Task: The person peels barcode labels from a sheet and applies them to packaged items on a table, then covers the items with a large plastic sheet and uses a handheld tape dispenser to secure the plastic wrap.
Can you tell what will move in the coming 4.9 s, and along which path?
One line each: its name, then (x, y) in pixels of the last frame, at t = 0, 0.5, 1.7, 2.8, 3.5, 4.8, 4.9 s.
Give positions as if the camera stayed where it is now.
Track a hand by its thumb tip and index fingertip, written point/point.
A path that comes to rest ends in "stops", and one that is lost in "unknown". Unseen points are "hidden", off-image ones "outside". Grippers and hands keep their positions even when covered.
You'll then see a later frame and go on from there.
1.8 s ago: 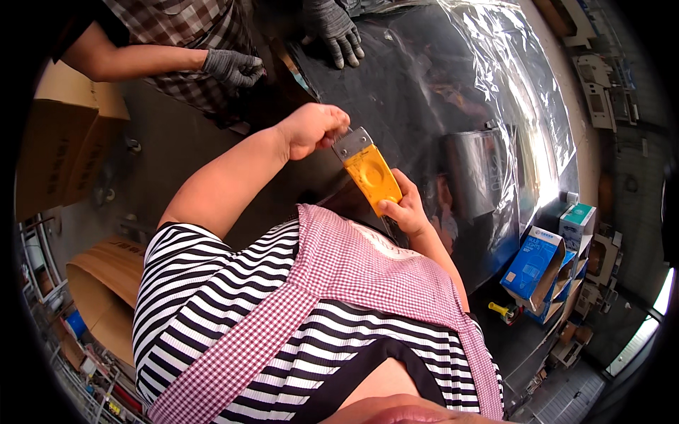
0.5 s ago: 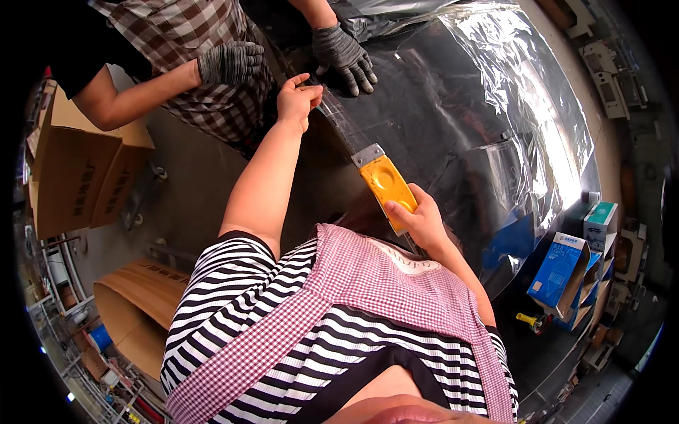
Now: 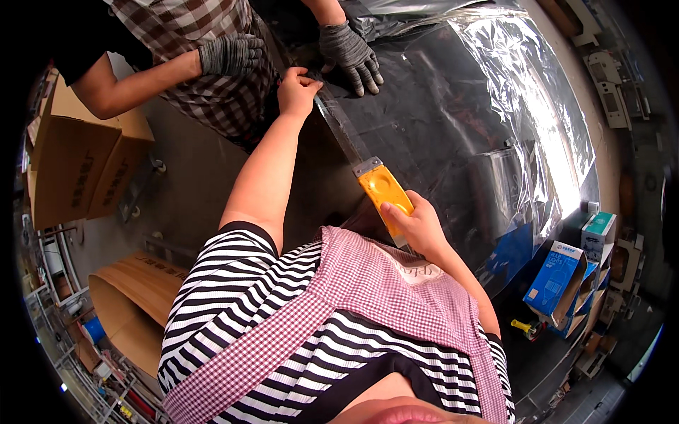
yellow tape dispenser: (384, 195) (385, 193) (421, 267) (428, 304) (432, 300) (432, 301) (437, 312)
large clear plastic sheet: (465, 132) (465, 132) (465, 132) (465, 132) (489, 240) stops
left hand: (319, 83)/(306, 72) (318, 83)/(307, 61) (359, 134)/(357, 116) (384, 218)/(371, 215) (419, 255)/(417, 253) (411, 228)/(403, 230) (410, 228)/(403, 230)
right hand: (385, 206)/(397, 211) (384, 191)/(397, 204) (425, 289)/(426, 277) (435, 318)/(429, 304) (435, 310)/(434, 302) (435, 314)/(435, 304) (439, 326)/(439, 316)

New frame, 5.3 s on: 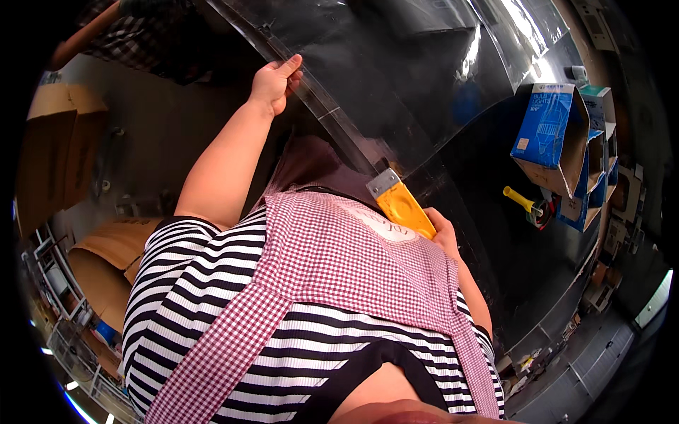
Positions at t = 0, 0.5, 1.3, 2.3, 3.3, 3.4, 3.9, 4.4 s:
yellow tape dispenser: (401, 206) (404, 212) (407, 215) (446, 203) (490, 239) stops
large clear plastic sheet: (393, 53) (372, 58) (367, 66) (346, 53) (343, 42) (344, 43) (349, 43) (351, 39)
left hand: (299, 55)/(294, 62) (354, 127)/(349, 127) (382, 164)/(379, 168) (384, 164)/(383, 167) (390, 158)/(396, 158) (389, 156)/(395, 158) (380, 158)/(389, 150) (381, 151)/(381, 127)
right hand: (405, 227)/(411, 218) (409, 237)/(415, 226) (414, 247)/(418, 233) (447, 213)/(461, 220) (395, 179)/(403, 164) (395, 179)/(404, 164) (405, 170)/(403, 159) (386, 174)/(393, 157)

